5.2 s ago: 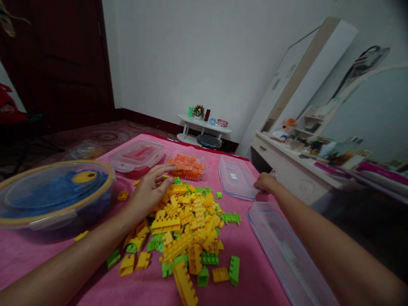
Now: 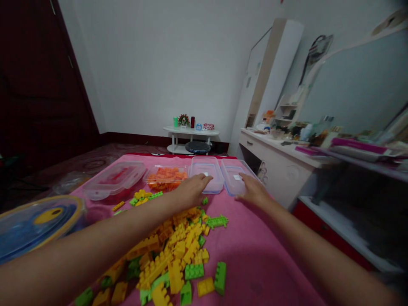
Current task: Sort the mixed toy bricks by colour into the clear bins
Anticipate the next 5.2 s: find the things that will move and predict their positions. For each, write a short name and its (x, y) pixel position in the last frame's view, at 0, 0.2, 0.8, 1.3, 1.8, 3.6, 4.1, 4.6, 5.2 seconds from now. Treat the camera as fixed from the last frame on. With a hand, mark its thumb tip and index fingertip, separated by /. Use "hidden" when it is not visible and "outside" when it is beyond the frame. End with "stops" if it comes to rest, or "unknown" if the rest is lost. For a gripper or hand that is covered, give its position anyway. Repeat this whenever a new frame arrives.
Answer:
clear rectangular bin: (238, 175) (240, 175) (248, 183) (246, 183) (245, 182) (236, 183) stops
clear rectangular bin: (207, 172) (207, 172) (213, 176) (210, 177) (210, 178) stops
blue-rimmed rectangular lid: (238, 182) (240, 182) (248, 190) (246, 190) (245, 189) (236, 188) stops
round clear container: (35, 242) (35, 242) (35, 242) (35, 242) (35, 242) (27, 261) (36, 246) (28, 255) (22, 259)
round yellow-rimmed lid: (31, 225) (31, 225) (31, 225) (31, 225) (31, 225) (47, 230) (50, 223) (55, 227) (70, 214)
bunch of blue bricks: (31, 236) (31, 236) (31, 236) (31, 236) (31, 236) (43, 244) (46, 233) (47, 238) (50, 244)
left hand: (204, 196)/(213, 179) (204, 196)/(214, 180) (209, 198)/(216, 194) (210, 194)/(212, 194) (211, 195)/(213, 187) outside outside outside outside
right hand: (236, 195)/(238, 175) (237, 198)/(236, 178) (249, 207)/(247, 201) (251, 203)/(249, 204) (249, 201)/(249, 204) (82, 207)/(86, 203) (86, 205)/(97, 201) (77, 211)/(90, 203) (31, 256)/(15, 245)

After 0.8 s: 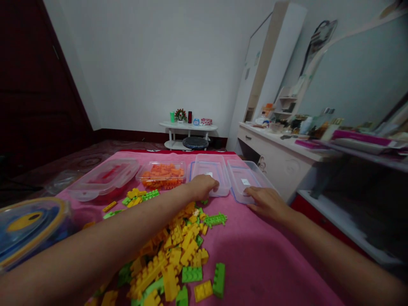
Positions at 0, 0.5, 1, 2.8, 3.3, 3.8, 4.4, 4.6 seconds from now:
clear rectangular bin: (247, 179) (245, 179) (244, 178) (235, 179) stops
blue-rimmed rectangular lid: (247, 186) (245, 186) (244, 185) (234, 184) stops
round clear container: (29, 242) (29, 242) (29, 242) (7, 270) (14, 254) (7, 264) stops
round yellow-rimmed lid: (22, 228) (22, 228) (22, 228) (31, 234) (34, 227) (40, 232) (56, 216) (56, 216)
bunch of blue bricks: (25, 238) (25, 238) (25, 238) (25, 250) (27, 239) (28, 244) (32, 250) (32, 252)
left hand: (206, 196)/(214, 191) (208, 191)/(209, 191) (208, 193)/(211, 184) outside outside outside outside outside
right hand: (248, 203)/(246, 197) (250, 199)/(248, 200) (248, 198)/(248, 201) (65, 210)/(69, 205) (69, 208)/(82, 203) (56, 216)/(73, 205) outside outside

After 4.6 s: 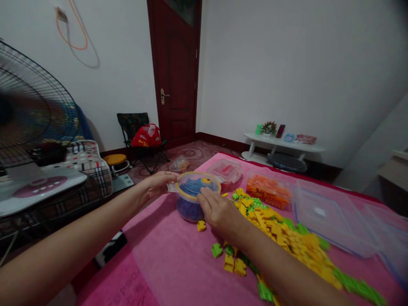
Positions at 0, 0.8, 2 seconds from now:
round yellow-rimmed lid: (198, 184) (208, 162) outside
right hand: (204, 206)/(199, 198) (228, 160)/(219, 158) outside

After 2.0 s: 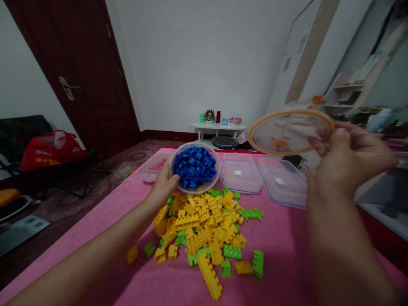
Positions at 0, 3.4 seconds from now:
round yellow-rimmed lid: (290, 132) (185, 161)
right hand: (337, 132)/(336, 123) (200, 145)/(201, 141)

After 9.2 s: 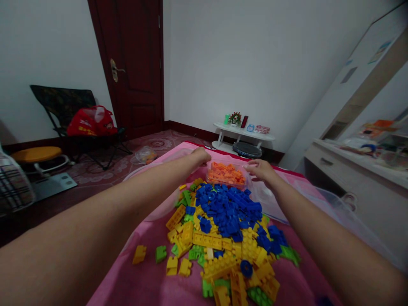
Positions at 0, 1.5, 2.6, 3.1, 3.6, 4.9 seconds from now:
small clear plastic lid: (227, 168) (228, 170) (228, 170) (229, 170) (253, 140) outside
left hand: (210, 161)/(207, 158) (217, 168)/(216, 169) (227, 184)/(231, 185) (226, 184)/(231, 184) (227, 182)/(233, 182) unknown
right hand: (242, 167)/(246, 166) (250, 177)/(247, 176) (243, 177)/(243, 172) (252, 174)/(247, 172) (257, 143)/(248, 147) (191, 177)/(193, 181)

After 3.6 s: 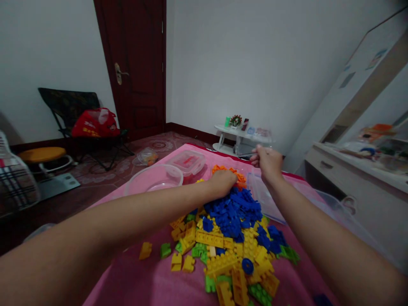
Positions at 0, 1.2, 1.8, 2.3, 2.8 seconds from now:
round clear container: (156, 181) (156, 181) (157, 192) (142, 180) (129, 185)
small clear plastic lid: (254, 143) outside stops
right hand: (258, 145)/(249, 150) (195, 178)/(196, 181) (191, 167)/(189, 169) (169, 163)/(173, 169) (179, 175)/(180, 173)

